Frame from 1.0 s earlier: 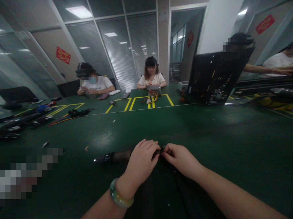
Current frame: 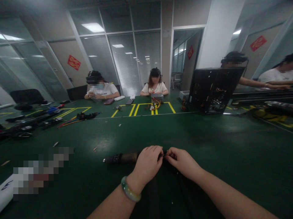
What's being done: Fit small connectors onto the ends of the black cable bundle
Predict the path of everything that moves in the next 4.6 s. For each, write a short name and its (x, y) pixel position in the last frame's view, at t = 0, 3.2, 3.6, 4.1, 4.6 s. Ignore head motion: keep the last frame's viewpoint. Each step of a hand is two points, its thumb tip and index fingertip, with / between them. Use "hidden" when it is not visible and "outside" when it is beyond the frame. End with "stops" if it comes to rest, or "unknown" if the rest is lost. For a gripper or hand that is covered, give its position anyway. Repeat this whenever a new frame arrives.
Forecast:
left hand: (160, 157)/(163, 156) (172, 165)/(171, 143) (162, 152)/(163, 148) (156, 146)/(150, 150) (155, 145)/(152, 149)

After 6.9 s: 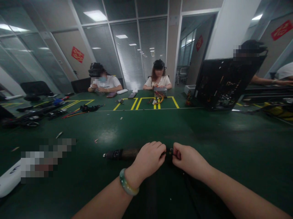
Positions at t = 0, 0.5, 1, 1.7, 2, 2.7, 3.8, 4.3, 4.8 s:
right hand: (175, 158)/(175, 158) (173, 158)/(173, 159) (172, 159)/(172, 160) (171, 160)/(171, 161) (170, 159)/(170, 160) (170, 158)/(169, 159) stops

